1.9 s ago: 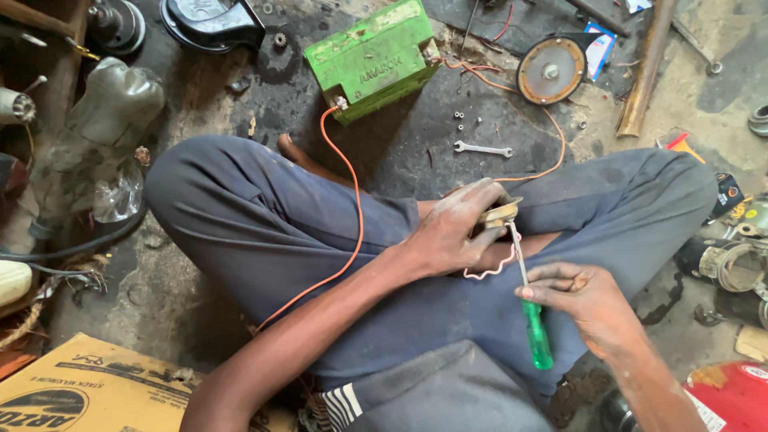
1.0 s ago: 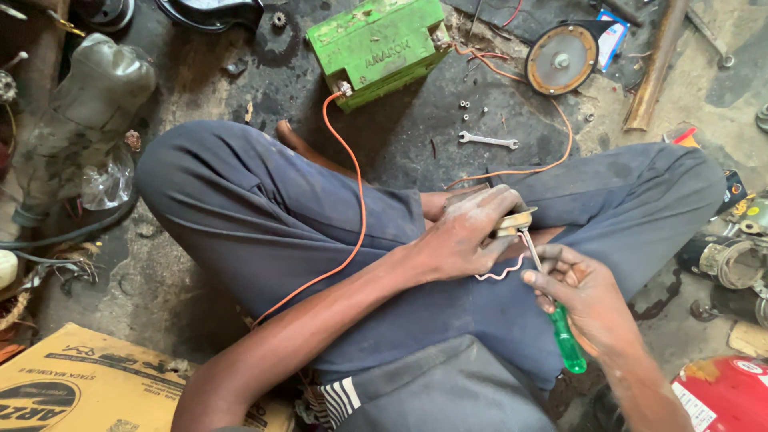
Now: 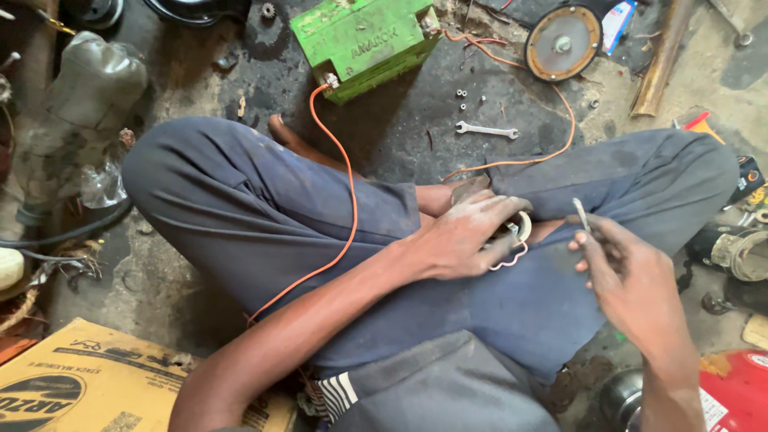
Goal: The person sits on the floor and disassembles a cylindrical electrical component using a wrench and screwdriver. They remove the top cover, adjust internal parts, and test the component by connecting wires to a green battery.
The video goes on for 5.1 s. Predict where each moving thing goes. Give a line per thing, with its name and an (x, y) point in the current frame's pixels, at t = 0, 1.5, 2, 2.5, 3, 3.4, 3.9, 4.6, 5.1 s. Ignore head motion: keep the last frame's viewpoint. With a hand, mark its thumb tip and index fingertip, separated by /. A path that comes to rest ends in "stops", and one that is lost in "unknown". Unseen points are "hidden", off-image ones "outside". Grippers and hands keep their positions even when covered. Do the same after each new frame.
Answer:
green-handled screwdriver: (590, 234) (563, 274) (595, 270) (620, 285) (562, 275) (557, 276) (550, 279) (533, 265) (533, 255)
round metal horn body: (510, 228) (501, 230) (500, 193) (487, 183) (487, 167) (491, 172) (490, 172) (483, 179) (486, 184)
left hand: (510, 248)/(525, 210) (506, 240)/(517, 203) (513, 219)/(493, 181) (499, 191)/(504, 194) (496, 183)/(506, 169) (500, 189)/(507, 172) (498, 188)/(506, 174) (493, 192)/(493, 175) (487, 207)/(500, 167)
right hand: (584, 242)/(577, 223) (531, 245)/(529, 228) (590, 215)/(553, 212) (622, 302)/(614, 245) (564, 301)/(561, 263) (561, 297)/(551, 260) (559, 296)/(540, 270) (530, 286)/(532, 253) (552, 284)/(535, 257)

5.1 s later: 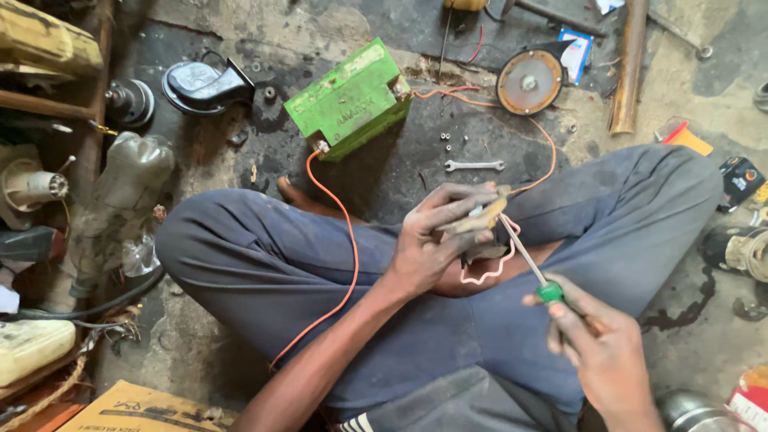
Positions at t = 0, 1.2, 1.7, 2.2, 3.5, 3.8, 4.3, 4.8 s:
green-handled screwdriver: (540, 278) (567, 292) (547, 288) (556, 282) (551, 272) (564, 276) (567, 274) (561, 284)
round metal horn body: (478, 216) (478, 218) (474, 212) (470, 204) (462, 197) (466, 197) (467, 202) (470, 208)
left hand: (481, 237)/(487, 199) (494, 253)/(495, 207) (486, 235)/(486, 196) (481, 225)/(481, 190) (465, 207)/(472, 186) (469, 214)/(474, 186) (473, 218)/(479, 190) (479, 225)/(481, 196)
right hand: (562, 305)/(542, 280) (580, 319)/(588, 286) (559, 311)/(532, 284) (587, 289)/(554, 259) (561, 315)/(560, 265) (601, 297)/(567, 261) (588, 305)/(585, 255) (585, 312)/(591, 266)

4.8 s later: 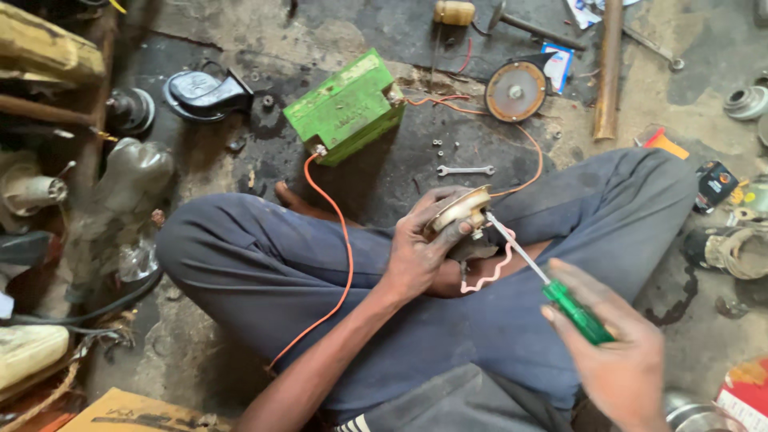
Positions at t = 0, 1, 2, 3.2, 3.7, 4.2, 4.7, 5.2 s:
green-handled screwdriver: (548, 283) (555, 289) (571, 310) (488, 231) (486, 235) (494, 230) (497, 213) (434, 172)
round metal horn body: (461, 211) (469, 225) (461, 244) (476, 238) (475, 235) (469, 240) (449, 219) (402, 162)
silver metal contact bracket: hidden hidden (491, 233) (469, 244) (465, 242) (421, 234) (368, 180) (363, 163)
small thin contact strip: hidden hidden hidden hidden hidden (432, 229) (378, 168) (375, 150)
left hand: (470, 228)/(471, 200) (481, 254)/(493, 215) (508, 281)/(497, 213) (472, 258)/(459, 240) (469, 260)/(459, 245) (441, 243)/(437, 245) (390, 180)/(385, 187) (384, 162)/(380, 173)
right hand: (572, 309)/(577, 266) (560, 317)/(564, 280) (598, 334)/(573, 301) (491, 254)/(457, 250) (479, 251)/(458, 252) (500, 244)/(460, 240) (506, 215)/(475, 208) (432, 166)/(415, 166)

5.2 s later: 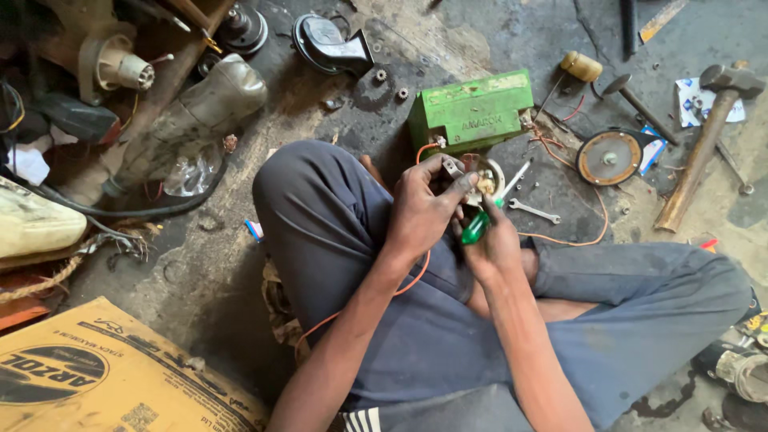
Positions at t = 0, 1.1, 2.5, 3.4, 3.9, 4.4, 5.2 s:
green-handled screwdriver: (494, 202) (621, 190) (583, 157) stops
round metal horn body: (484, 182) (473, 197) stops
silver metal contact bracket: (452, 169) (460, 205) (490, 196) (506, 206) stops
small thin contact strip: (470, 162) (469, 199) (540, 200) (547, 200) (559, 198) (514, 161) (538, 179)
brown sandpaper piece: hidden (485, 225) hidden (496, 229) (489, 116) (515, 143) (500, 114)
left hand: (474, 177)/(465, 185) (474, 214)/(471, 216) (489, 198)/(493, 185) (504, 190)/(502, 186) (464, 110)/(467, 93) (497, 134)/(509, 127) (479, 135)/(486, 115)
right hand: (488, 196)/(472, 189) (553, 196)/(558, 179) (543, 200)/(540, 193) (560, 198)/(553, 187) (570, 198)/(566, 191) (516, 164)/(507, 147) (531, 186)/(529, 168)

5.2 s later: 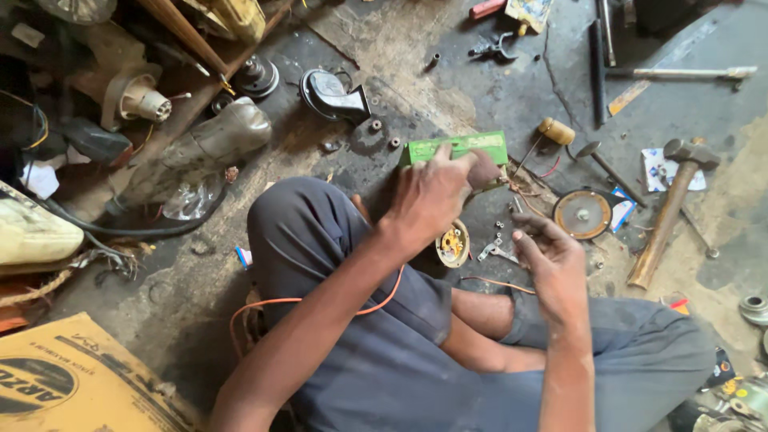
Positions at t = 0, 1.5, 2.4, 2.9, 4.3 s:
small thin contact strip: (518, 230) (488, 231) (483, 195) (468, 210) (473, 200)
brown sandpaper piece: (482, 169) (472, 175) (470, 187) (470, 190) (464, 190)
left hand: (463, 186)/(470, 169) (461, 191)/(487, 167) (458, 209)/(495, 172) (457, 215)/(495, 175) (447, 213)/(490, 176)
right hand: (512, 237)/(511, 220) (501, 239)/(498, 230) (490, 194)/(486, 211) (475, 205)/(471, 221) (476, 200)/(467, 217)

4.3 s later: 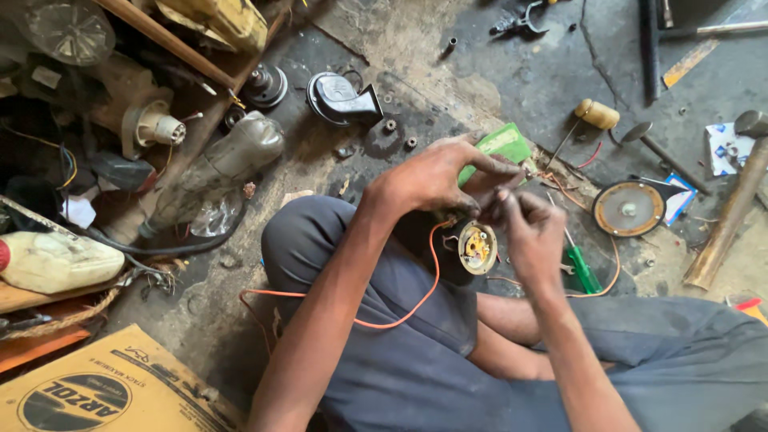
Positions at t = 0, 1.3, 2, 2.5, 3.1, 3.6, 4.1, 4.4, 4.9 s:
small thin contact strip: (502, 192) (506, 193) (509, 203) (518, 204) (508, 193) (507, 203) (496, 208) (503, 181) (531, 175)
left hand: (472, 210)/(518, 168) (467, 211)/(516, 168) (477, 212)/(521, 167) (478, 214)/(525, 169) (478, 217)/(522, 171) (468, 217)/(513, 170) (470, 211)/(498, 170) (459, 208)/(504, 164) (464, 195)/(504, 156)
right hand: (504, 192)/(495, 211) (512, 201)/(512, 202) (511, 212)/(516, 196) (513, 212)/(518, 198) (504, 205)/(499, 223) (502, 203)/(496, 221) (503, 201)/(499, 216) (488, 197)/(477, 211) (534, 196)/(540, 174)

